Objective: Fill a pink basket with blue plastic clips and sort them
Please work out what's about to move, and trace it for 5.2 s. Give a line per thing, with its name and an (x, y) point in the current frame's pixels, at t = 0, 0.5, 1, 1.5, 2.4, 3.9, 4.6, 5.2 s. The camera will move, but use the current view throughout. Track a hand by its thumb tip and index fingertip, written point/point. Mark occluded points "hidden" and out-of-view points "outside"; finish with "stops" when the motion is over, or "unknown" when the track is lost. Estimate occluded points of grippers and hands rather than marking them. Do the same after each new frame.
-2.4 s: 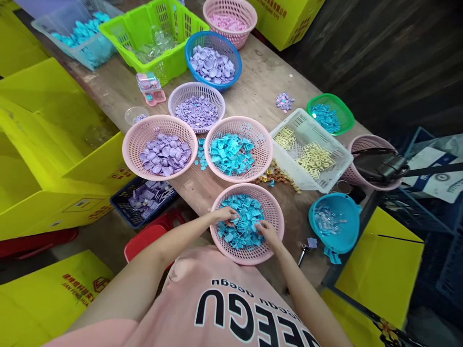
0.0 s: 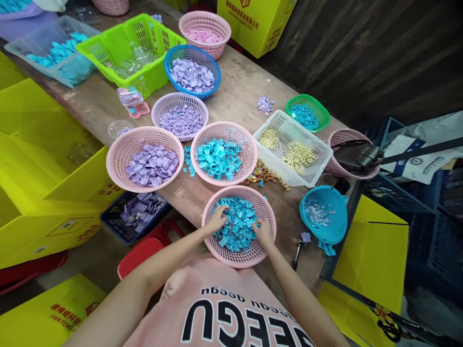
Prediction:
left hand: (224, 220)/(232, 211) (230, 231)/(240, 229) (251, 226)/(251, 213) (239, 208)/(232, 207) (227, 245)/(230, 244) (224, 231)/(225, 229) (233, 221)/(230, 223) (235, 220)/(234, 214)

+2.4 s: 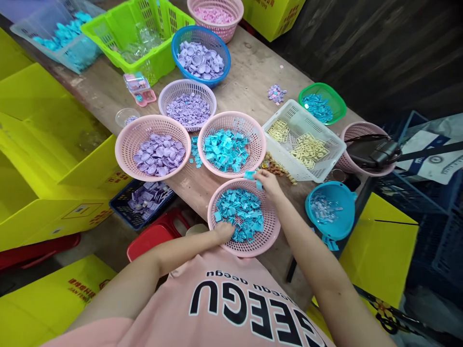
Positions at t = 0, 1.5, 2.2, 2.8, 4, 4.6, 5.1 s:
left hand: (230, 235)/(234, 234) (228, 221)/(229, 220) (237, 213)/(235, 214) (239, 212)/(239, 206) (223, 227)/(225, 220) (227, 213)/(229, 215) (229, 229)/(230, 231)
right hand: (251, 174)/(255, 177) (240, 221)/(237, 219) (249, 216)/(251, 215) (242, 209)/(244, 213) (237, 224)/(232, 222) (253, 223)/(254, 220) (245, 233)/(242, 227)

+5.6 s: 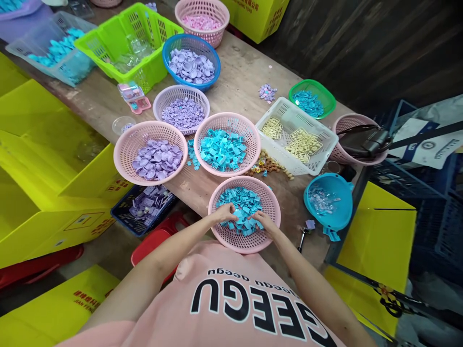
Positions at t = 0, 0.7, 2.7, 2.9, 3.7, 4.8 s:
left hand: (237, 220)/(236, 212) (224, 152)/(222, 145) (241, 215)/(243, 217) (237, 222)/(241, 220) (242, 220)/(231, 219) (243, 227)/(243, 233)
right hand: (250, 215)/(255, 217) (251, 162)/(248, 161) (260, 219)/(260, 219) (258, 219)/(257, 218) (247, 216)/(251, 220) (253, 231)/(248, 230)

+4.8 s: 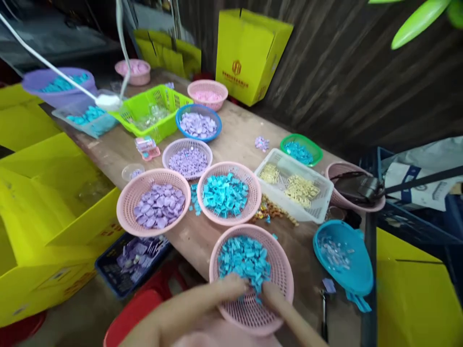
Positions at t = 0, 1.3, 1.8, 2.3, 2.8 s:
left hand: (249, 286)/(250, 294) (244, 273)/(247, 274) (244, 289)/(245, 292) (237, 267)/(237, 265) (233, 270)/(235, 269)
right hand: (261, 290)/(255, 289) (256, 280)/(251, 274) (256, 279)/(256, 268) (260, 279)/(257, 269) (259, 276)/(262, 269)

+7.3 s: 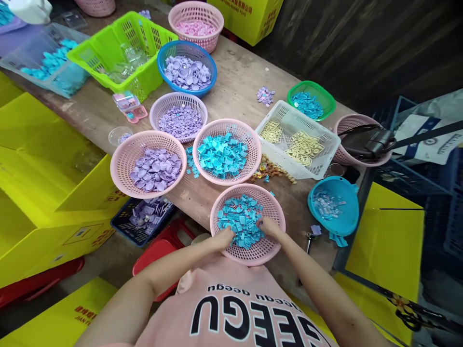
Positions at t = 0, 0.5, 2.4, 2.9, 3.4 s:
left hand: (229, 239)/(233, 242) (225, 225)/(235, 222) (234, 230)/(233, 231) (236, 218)/(230, 217) (231, 226)/(228, 225)
right hand: (263, 226)/(256, 226) (257, 208)/(254, 205) (262, 222)/(259, 216) (245, 224)/(244, 220) (244, 207)/(245, 210)

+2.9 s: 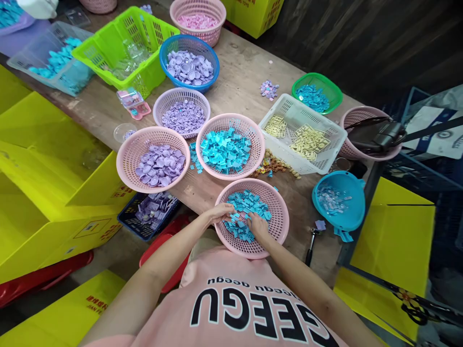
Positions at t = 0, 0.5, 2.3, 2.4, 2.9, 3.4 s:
blue plastic clip: hidden hidden (338, 241) (336, 239) (309, 233) hidden
left hand: (239, 213)/(233, 212) (234, 220)/(231, 219) (236, 223)/(239, 221) (244, 228)/(253, 220) (234, 219)/(238, 218) (228, 229)/(229, 226)
right hand: (248, 219)/(246, 215) (247, 201)/(248, 204) (340, 227)/(336, 228) (339, 229)/(337, 228) (305, 228)/(304, 226) (258, 222)/(252, 210)

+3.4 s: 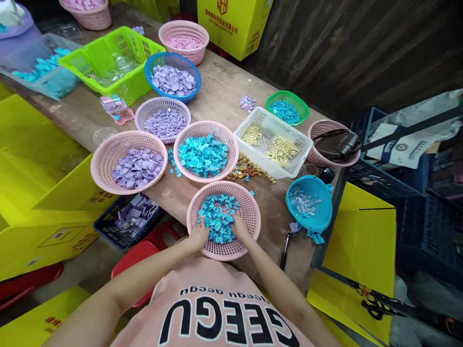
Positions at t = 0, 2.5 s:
pink basket of large blue clips: (206, 151) (206, 111)
left hand: (205, 232)/(206, 230) (187, 125)/(185, 124)

